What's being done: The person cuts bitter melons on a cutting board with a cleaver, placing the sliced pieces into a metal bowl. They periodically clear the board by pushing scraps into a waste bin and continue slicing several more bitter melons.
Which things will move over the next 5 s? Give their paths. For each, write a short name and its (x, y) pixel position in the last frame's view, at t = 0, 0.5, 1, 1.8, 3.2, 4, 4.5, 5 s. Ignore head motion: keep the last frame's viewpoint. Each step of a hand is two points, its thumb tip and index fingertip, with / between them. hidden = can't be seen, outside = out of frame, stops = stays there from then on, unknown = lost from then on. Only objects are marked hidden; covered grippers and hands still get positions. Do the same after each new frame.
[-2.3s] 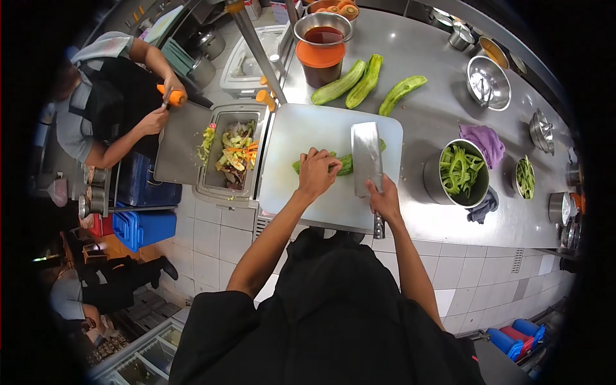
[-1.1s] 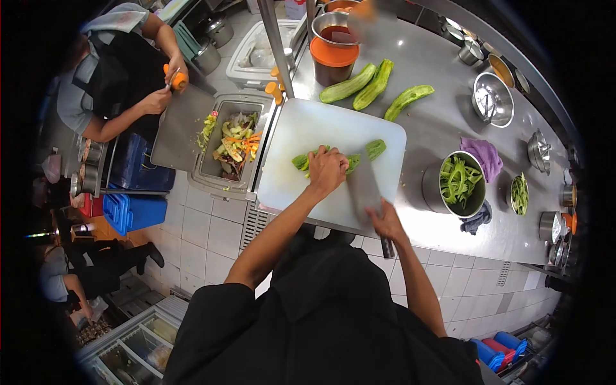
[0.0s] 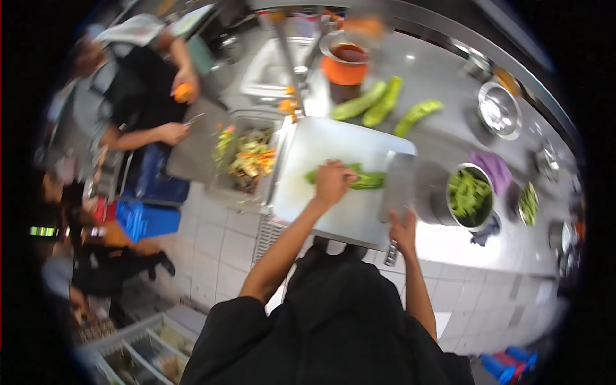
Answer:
steel cleaver: (397, 191) (379, 189) (389, 210) (381, 225) (390, 208) (404, 199) (409, 222) (391, 232)
bitter melon half: (350, 178) (341, 175) (349, 176) (357, 176) (352, 175) (355, 175) (360, 173) (369, 166)
left hand: (353, 178)/(354, 177) (360, 181)/(360, 181) (358, 180)/(358, 180) (360, 179)/(360, 181) (375, 178)/(376, 182) (383, 180)/(383, 183) (337, 166)/(333, 155) (366, 180)/(362, 156)
right hand: (391, 210)/(401, 208) (374, 207)/(378, 208) (384, 230)/(390, 227) (382, 244)/(388, 235) (390, 228)/(394, 223) (400, 219)/(404, 214) (398, 240)/(401, 240) (385, 251)/(389, 252)

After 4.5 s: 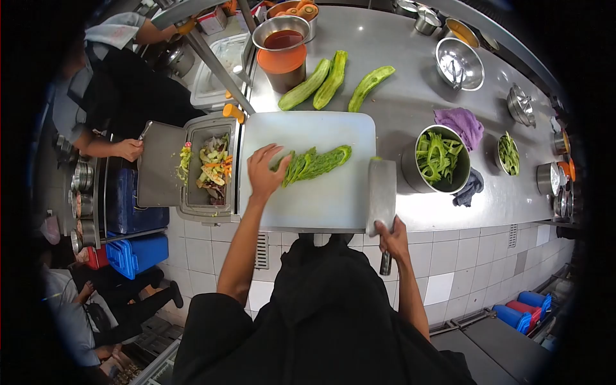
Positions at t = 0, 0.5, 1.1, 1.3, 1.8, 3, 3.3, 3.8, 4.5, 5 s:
steel cleaver: (382, 200) (364, 215) (384, 218) (376, 205) (335, 184) (470, 221) (435, 211) (366, 188) (309, 210) (328, 183)
bitter melon half: (312, 165) (319, 155) (344, 166) (344, 166) (323, 147) hidden hidden hidden hidden hidden
bitter melon half: (368, 84) (368, 84) (368, 84) (368, 84) (368, 84) (368, 84) (373, 80) (324, 178) (332, 174) (343, 171)
small bitter melon end piece: (376, 159) (376, 159) (400, 148) (337, 138) hidden hidden hidden hidden hidden hidden
left hand: (292, 159)/(285, 149) (326, 167)/(316, 142) (387, 152)/(385, 142) (336, 144)/(330, 135) (344, 165)/(333, 135) (412, 114)/(403, 104) (360, 94)/(350, 93) (299, 173)/(292, 174) (288, 181)/(287, 181) (299, 187)/(298, 186)
right hand: (374, 222)/(378, 221) (362, 237)/(367, 236) (375, 240)/(382, 237) (369, 221)/(381, 219) (333, 192)/(340, 190) (456, 237)/(457, 239) (425, 234)/(427, 236) (363, 213)/(367, 211) (312, 232)/(321, 227) (323, 203)/(328, 202)

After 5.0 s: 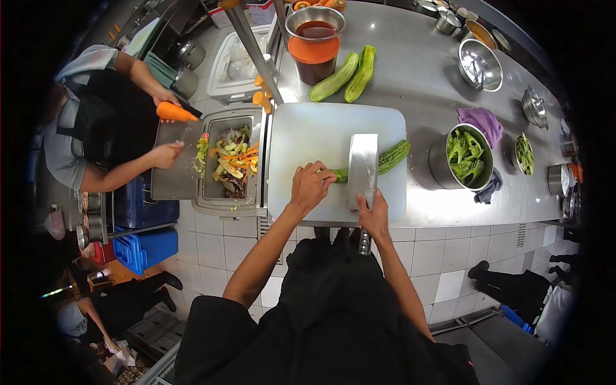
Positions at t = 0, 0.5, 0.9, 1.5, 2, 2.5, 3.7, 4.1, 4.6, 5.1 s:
steel cleaver: (363, 176) (370, 202) (372, 187) (387, 186) (373, 207) (414, 201) (365, 194) (403, 179) (392, 172) (394, 198)
bitter melon half: (378, 165) (380, 162) (383, 161) (370, 171) (382, 162) (378, 163) (375, 162) (362, 166) (365, 165) (358, 163)
left hand: (334, 179)/(333, 178) (333, 178)/(332, 177) (346, 186)/(345, 185) (353, 181)/(353, 179) (356, 179)/(352, 179) (371, 178)/(368, 163) (354, 163)/(353, 161) (351, 160)/(349, 159) (364, 168)/(364, 169) (358, 164)/(356, 164)
right hand: (359, 197)/(363, 196) (369, 225)/(375, 218) (373, 210)/(377, 204) (389, 209)/(392, 203) (377, 230)/(381, 224) (412, 221)/(417, 217) (362, 216)/(372, 206) (397, 202)/(403, 198) (390, 191)/(394, 187) (396, 221)/(399, 215)

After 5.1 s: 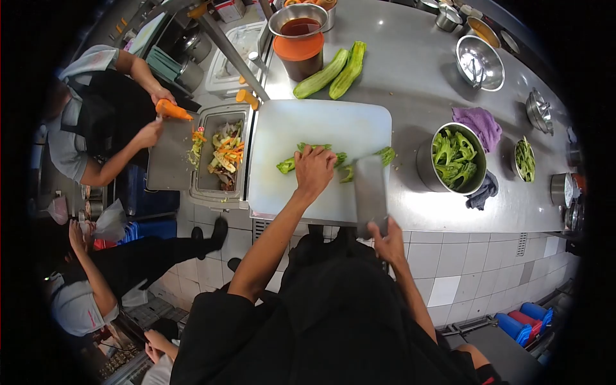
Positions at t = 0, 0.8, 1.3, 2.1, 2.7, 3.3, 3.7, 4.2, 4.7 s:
steel cleaver: (371, 198) (365, 188) (393, 174) (391, 186) (376, 201) (388, 168) (373, 202) (393, 167) (370, 196)
bitter melon half: (337, 161) (340, 160) (335, 160) (334, 159) (338, 156) (325, 156) (332, 156) (327, 156) (324, 160)
left hand: (335, 162)/(334, 162) (349, 169)/(348, 168) (358, 170)/(356, 167) (354, 162)/(353, 162) (354, 157)/(353, 156) (364, 162)/(363, 160) (354, 156)/(354, 155) (366, 157)/(367, 158) (356, 154)/(354, 155)
right hand: (371, 222)/(376, 216) (368, 209)/(373, 202) (392, 197)/(396, 194) (389, 208)/(392, 202) (382, 222)/(386, 213) (387, 189)/(391, 184) (376, 225)/(379, 217) (394, 189)/(396, 184) (372, 219)/(376, 212)

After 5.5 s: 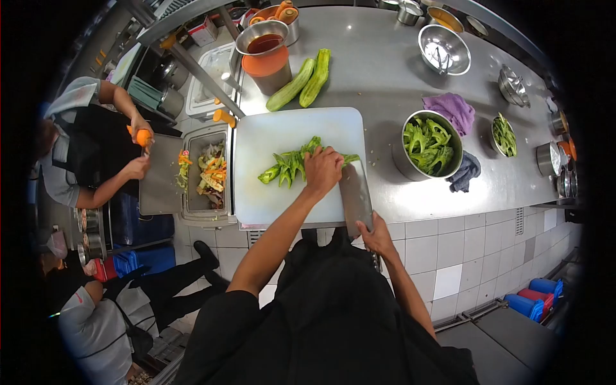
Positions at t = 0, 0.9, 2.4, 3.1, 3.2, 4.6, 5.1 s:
steel cleaver: (356, 200) (365, 188) (343, 180) (454, 169) (463, 180) (427, 176) (384, 164)
bitter melon half: (303, 164) (303, 162) (332, 158) (445, 139) (442, 141) hidden hidden
bitter melon half: (316, 79) (316, 79) (316, 79) (316, 79) (316, 79) (304, 88) (283, 140)
left hand: (339, 161)/(339, 162) (348, 161)/(347, 162) (342, 164)/(333, 144) (444, 138)/(445, 120) (440, 140)/(440, 124) (287, 105)/(283, 103) (275, 165)/(268, 146)
right hand: (359, 218)/(363, 211) (366, 206)/(370, 200) (334, 196)/(339, 192) (445, 186)/(448, 183) (454, 195)/(456, 193) (422, 201)/(424, 202) (382, 191)/(386, 192)

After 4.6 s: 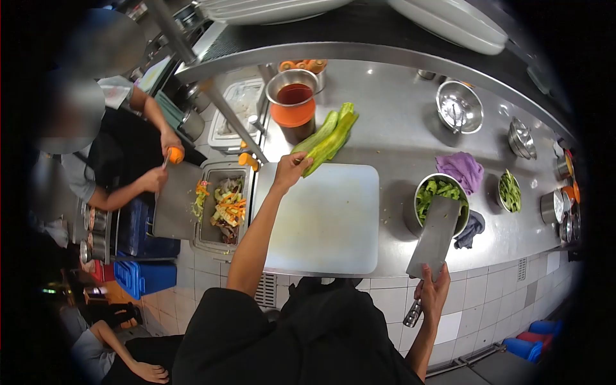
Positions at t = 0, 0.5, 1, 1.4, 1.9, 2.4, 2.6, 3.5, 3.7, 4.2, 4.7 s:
steel cleaver: (434, 241) (396, 229) (392, 243) (392, 241) (387, 242) (392, 248) (393, 248) (383, 236) (367, 234) (374, 239) (321, 222)
bitter melon half: (327, 143) (304, 194) (314, 193) (312, 194) (310, 193) (312, 195) (311, 195) (304, 197) (304, 197) (307, 196) (311, 209)
left hand: (310, 159)/(307, 155) (295, 216)/(289, 197) (312, 198)/(309, 188) (311, 199)/(308, 190) (336, 193)/(333, 178) (340, 198)/(338, 189) (339, 198)/(337, 187) (445, 360)/(473, 334) outside (293, 204)/(290, 192) (287, 215)/(287, 213)
right hand: (427, 263)/(429, 263) (392, 253)/(396, 253) (386, 266)/(389, 265) (387, 263)/(390, 263) (383, 265)/(387, 265) (387, 270)/(391, 271) (388, 270)/(391, 270) (380, 258)/(383, 256) (365, 255)/(369, 253) (371, 260)/(376, 259) (323, 240)/(328, 237)

